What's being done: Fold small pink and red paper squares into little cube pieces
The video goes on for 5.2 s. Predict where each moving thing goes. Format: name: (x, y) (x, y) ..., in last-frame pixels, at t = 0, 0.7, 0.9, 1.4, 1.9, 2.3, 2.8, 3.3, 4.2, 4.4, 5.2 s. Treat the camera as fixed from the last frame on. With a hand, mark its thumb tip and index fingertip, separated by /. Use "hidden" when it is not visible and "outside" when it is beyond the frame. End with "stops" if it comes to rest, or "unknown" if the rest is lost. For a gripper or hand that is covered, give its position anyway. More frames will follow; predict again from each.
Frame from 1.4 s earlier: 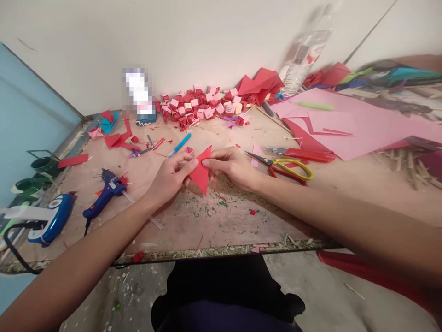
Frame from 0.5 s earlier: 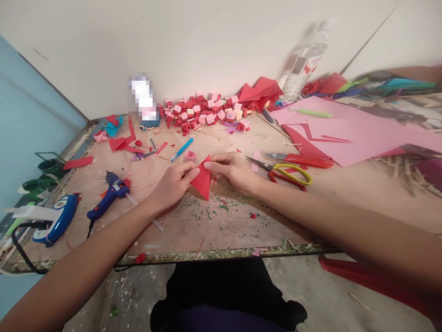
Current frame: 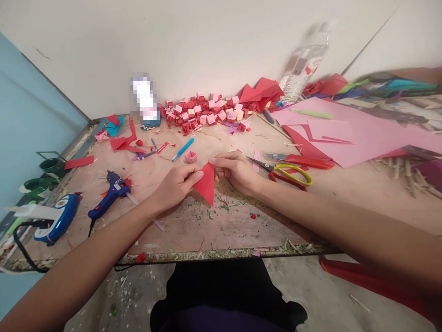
red paper square: (207, 184) (207, 184) (201, 174) (201, 169) (201, 164) (196, 161) (198, 158) (200, 158) (203, 165) (203, 165) (204, 169)
left hand: (203, 172)/(197, 185) (202, 172)/(195, 185) (197, 165)/(192, 179) (197, 163)/(192, 177) (198, 162)/(192, 175) (191, 158)/(186, 174) (200, 166)/(197, 173) (191, 162)/(188, 167) (199, 164)/(196, 162) (195, 162)/(195, 160) (201, 159)/(197, 163)
right hand: (206, 160)/(220, 172) (208, 154)/(214, 168) (201, 165)/(210, 179) (199, 167)/(215, 180) (199, 167)/(209, 181) (202, 163)/(202, 159) (199, 174)/(192, 165) (204, 165)/(199, 162) (204, 165)/(199, 161) (206, 166)/(200, 160) (209, 164)/(205, 159)

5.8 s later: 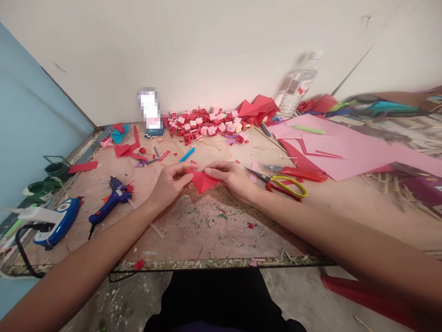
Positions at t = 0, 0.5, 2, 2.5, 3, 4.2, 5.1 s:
red paper square: (203, 182) (202, 185) (196, 174) (201, 172) (197, 176) (198, 174) (203, 184)
left hand: (195, 175)/(199, 172) (198, 168)/(195, 176) (198, 164)/(196, 167) (202, 172)/(197, 172) (198, 168)/(193, 173) (196, 172)/(193, 172) (202, 175)/(202, 181)
right hand: (203, 170)/(202, 175) (200, 176)/(206, 187) (199, 185)/(192, 168) (208, 158)/(206, 170) (201, 173)/(199, 177) (201, 170)/(201, 176) (200, 179)/(201, 180)

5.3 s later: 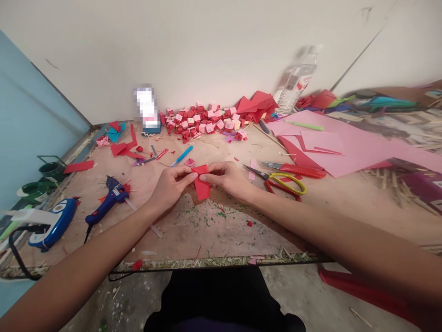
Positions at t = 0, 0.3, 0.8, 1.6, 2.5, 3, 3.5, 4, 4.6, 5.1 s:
red paper square: (202, 183) (201, 182) (199, 180) (196, 177) (195, 175) (194, 171) (201, 187) (205, 193) (203, 195) (205, 184)
left hand: (199, 174)/(200, 179) (198, 173)/(198, 180) (198, 171)/(196, 177) (194, 168)/(187, 182) (192, 165)/(185, 181) (189, 162)/(183, 178) (200, 175)/(191, 188) (203, 181)/(194, 192) (203, 181)/(193, 193) (206, 179)/(199, 182)
right hand: (198, 176)/(198, 178) (198, 175)/(199, 178) (197, 174)/(200, 185) (195, 176)/(202, 189) (194, 179)/(203, 197) (193, 184)/(213, 198) (196, 180)/(214, 198) (199, 175)/(219, 196) (200, 173)/(219, 193) (199, 177)/(198, 174)

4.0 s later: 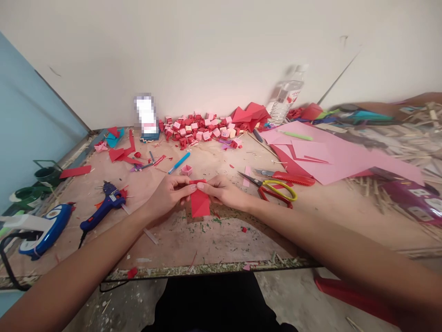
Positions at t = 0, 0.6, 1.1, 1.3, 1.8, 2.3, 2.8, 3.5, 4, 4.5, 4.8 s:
red paper square: (200, 199) (199, 201) (200, 190) (194, 191) (194, 189) (196, 182) (194, 180) (194, 177) (193, 180) (190, 180) (195, 188)
left hand: (199, 188)/(190, 198) (198, 187)/(189, 199) (202, 185)/(195, 188) (201, 184)/(193, 189) (198, 182)/(191, 189) (191, 183)/(189, 187) (183, 175)/(179, 181) (191, 176)/(188, 175) (185, 174)/(185, 170) (188, 173)/(185, 164) (196, 180)/(192, 168)
right hand: (195, 182)/(214, 202) (196, 179)/(214, 199) (195, 183)/(194, 180) (194, 187)/(190, 181) (193, 191)/(188, 180) (199, 182)/(194, 176) (198, 179)/(193, 177) (199, 179)/(195, 177) (200, 177)/(196, 175) (203, 180)/(202, 181) (193, 187)/(193, 186)

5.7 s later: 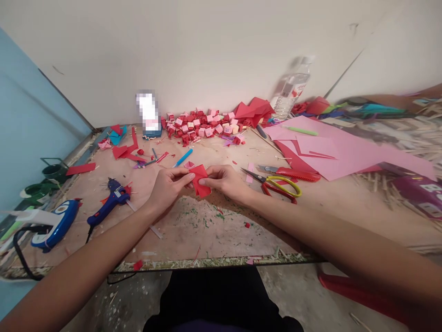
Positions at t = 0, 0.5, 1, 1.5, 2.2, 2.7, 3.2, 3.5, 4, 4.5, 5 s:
red paper square: (200, 181) (199, 179) (199, 180) (199, 181) (201, 188) (204, 197) (203, 194) (203, 194) (202, 191) (201, 187) (201, 186)
left hand: (197, 174)/(195, 181) (195, 172)/(194, 178) (196, 170)/(195, 178) (195, 172)/(195, 179) (200, 175)/(191, 188) (205, 183)/(194, 194) (201, 181)/(193, 193) (202, 180)/(192, 193) (200, 177)/(191, 191) stops
right hand: (197, 182)/(201, 183) (197, 184)/(197, 186) (197, 186)/(196, 187) (195, 184)/(197, 188) (198, 177)/(206, 189) (198, 175)/(200, 192) (197, 174)/(201, 193) (197, 173)/(202, 193) (197, 177)/(196, 191) (195, 179)/(196, 193) (196, 180)/(195, 193)

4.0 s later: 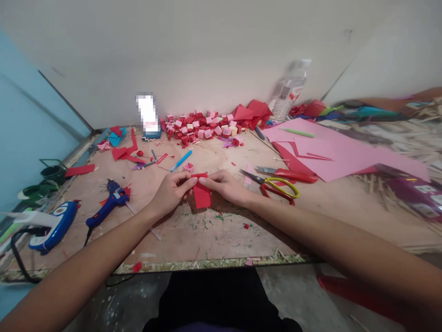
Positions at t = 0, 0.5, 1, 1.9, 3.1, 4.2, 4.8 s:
red paper square: (201, 192) (200, 188) (200, 188) (198, 183) (194, 178) (193, 176) (192, 175)
left hand: (200, 178)/(190, 192) (199, 176)/(190, 189) (198, 176)/(189, 190) (192, 173)/(187, 187) (188, 169)/(184, 184) (185, 166)/(182, 181) (184, 165)/(181, 181)
right hand: (196, 178)/(195, 193) (195, 181)/(195, 194) (195, 181)/(194, 194) (195, 182)/(204, 197) (193, 185)/(198, 200) stops

